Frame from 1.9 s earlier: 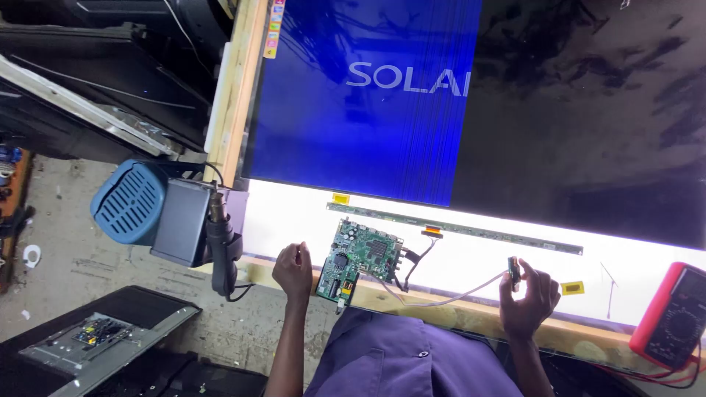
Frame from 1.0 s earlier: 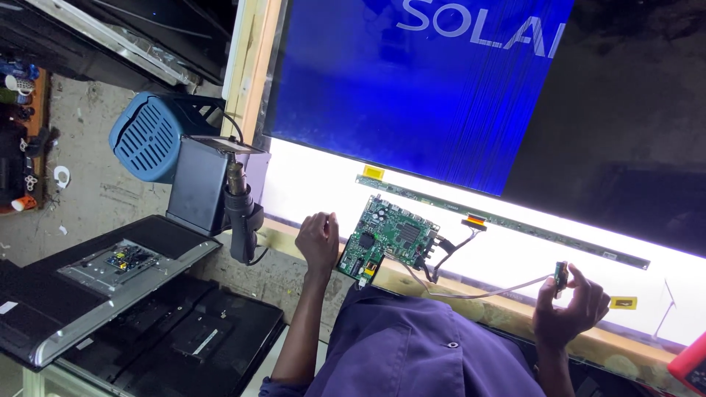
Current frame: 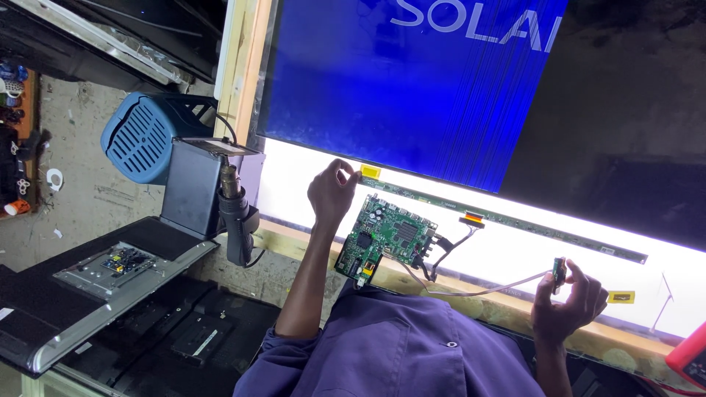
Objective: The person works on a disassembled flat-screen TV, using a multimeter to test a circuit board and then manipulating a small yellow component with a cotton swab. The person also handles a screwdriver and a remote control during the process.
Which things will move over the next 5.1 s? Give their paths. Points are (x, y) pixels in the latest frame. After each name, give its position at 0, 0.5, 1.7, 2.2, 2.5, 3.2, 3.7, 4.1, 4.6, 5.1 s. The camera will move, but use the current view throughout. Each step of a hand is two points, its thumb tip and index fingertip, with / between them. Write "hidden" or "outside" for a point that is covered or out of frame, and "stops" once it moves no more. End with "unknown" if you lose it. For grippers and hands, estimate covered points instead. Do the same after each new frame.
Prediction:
left hand: (359, 171)/(351, 173) (372, 166)/(352, 171) (380, 170)/(352, 170) (374, 169)/(352, 168) (371, 168)/(351, 172) (361, 165)/(349, 174) (358, 166)/(349, 173) (353, 167)/(349, 173) stops

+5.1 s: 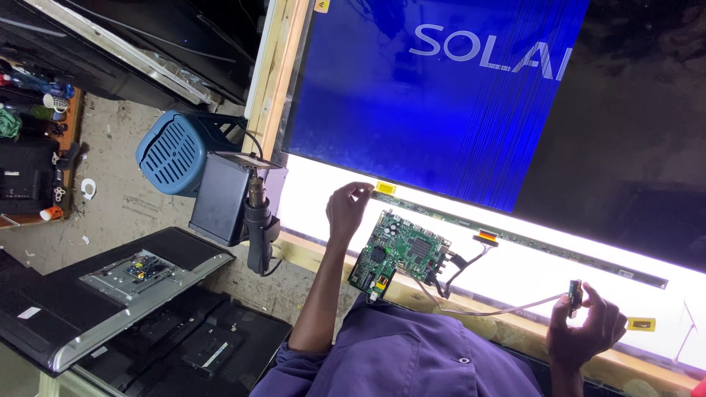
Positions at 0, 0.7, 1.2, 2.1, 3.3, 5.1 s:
right hand: (575, 299)/(583, 289) (573, 299)/(585, 290) (575, 299)/(585, 291) (577, 298)/(585, 290) (587, 307)/(603, 300) outside

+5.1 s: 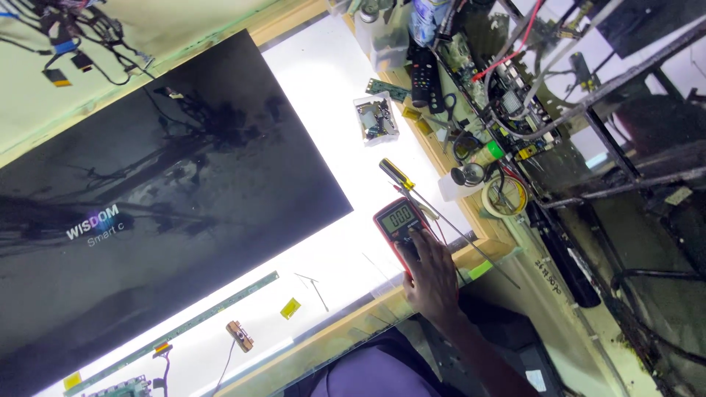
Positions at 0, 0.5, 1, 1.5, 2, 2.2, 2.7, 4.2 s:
small white swab: hidden hidden hidden hidden (328, 216) (287, 354) (288, 368) (277, 347)
right hand: (408, 274)/(397, 247) (413, 127)/(416, 129) (438, 139)/(438, 121) (436, 122)/(438, 116) (353, 211)/(333, 210) (286, 357)/(285, 345) (286, 377)/(285, 370) (400, 123)/(407, 109)

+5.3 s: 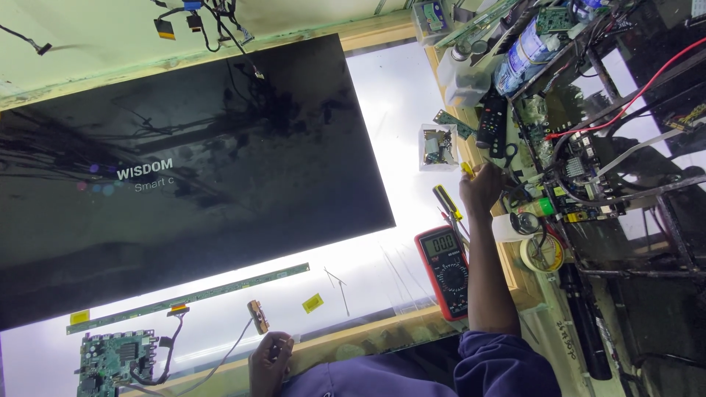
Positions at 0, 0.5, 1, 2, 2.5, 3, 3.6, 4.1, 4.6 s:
yellow flexible film chip: (468, 170) (473, 177) (367, 280) (362, 287) stops
yellow flexible film chip: (472, 173) (472, 173) (472, 173) (472, 173) (456, 183) (460, 179) (362, 304) stops
right hand: (467, 173)/(476, 169) (469, 172)/(470, 171) (373, 278)/(374, 280) (465, 186)/(472, 179) (460, 187)/(465, 182) (462, 187)/(461, 187) (370, 307)/(369, 302) (371, 311)/(373, 305) (370, 311)/(365, 310)

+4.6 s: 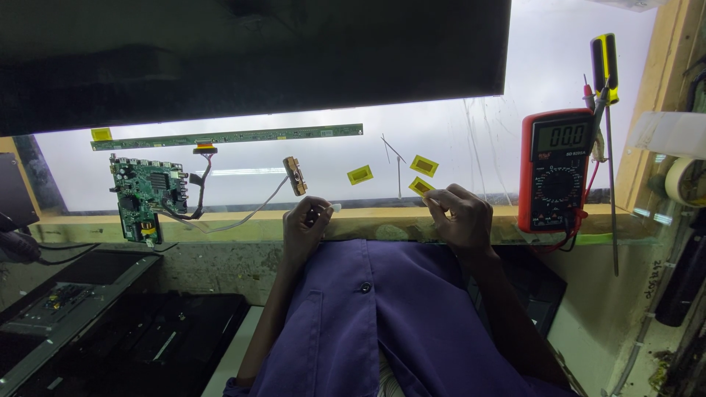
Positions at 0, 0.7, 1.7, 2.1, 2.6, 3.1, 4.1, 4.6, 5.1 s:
yellow flexible film chip: (421, 187) (421, 187) (422, 191) (422, 191) (420, 196) (424, 202) (418, 197) (437, 179) (433, 171)
right hand: (429, 200)/(424, 197) (428, 202)/(424, 200) (425, 200)/(427, 187) (425, 199)/(426, 186) (425, 199)/(428, 191) (425, 203)/(430, 201) (424, 202)/(427, 203) (444, 181)/(443, 184) (431, 179)/(436, 169)

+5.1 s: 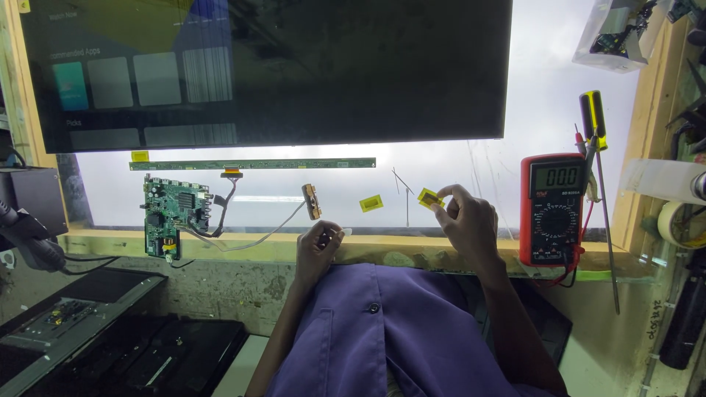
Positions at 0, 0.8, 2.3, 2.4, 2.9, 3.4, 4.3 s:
small white swab: (346, 232) (347, 232) (345, 238) (347, 237) (344, 251) (324, 259) hidden
yellow flexible film chip: (428, 198) (435, 208) (626, 105) (626, 105) hidden hidden hidden
yellow flexible film chip: (438, 201) (441, 210) (634, 130) (634, 130) hidden hidden hidden
left hand: (341, 232)/(340, 231) (340, 235)/(338, 234) (339, 235)/(338, 233) (340, 238)/(339, 235) (339, 253)/(337, 248) (306, 264)/(308, 261) (154, 273)/(163, 265)
right hand: (436, 209)/(440, 200) (432, 212)/(438, 207) (418, 215)/(412, 203) (391, 229)/(385, 218) (350, 258)/(349, 246) (333, 256)/(335, 250) (148, 243)/(163, 240)

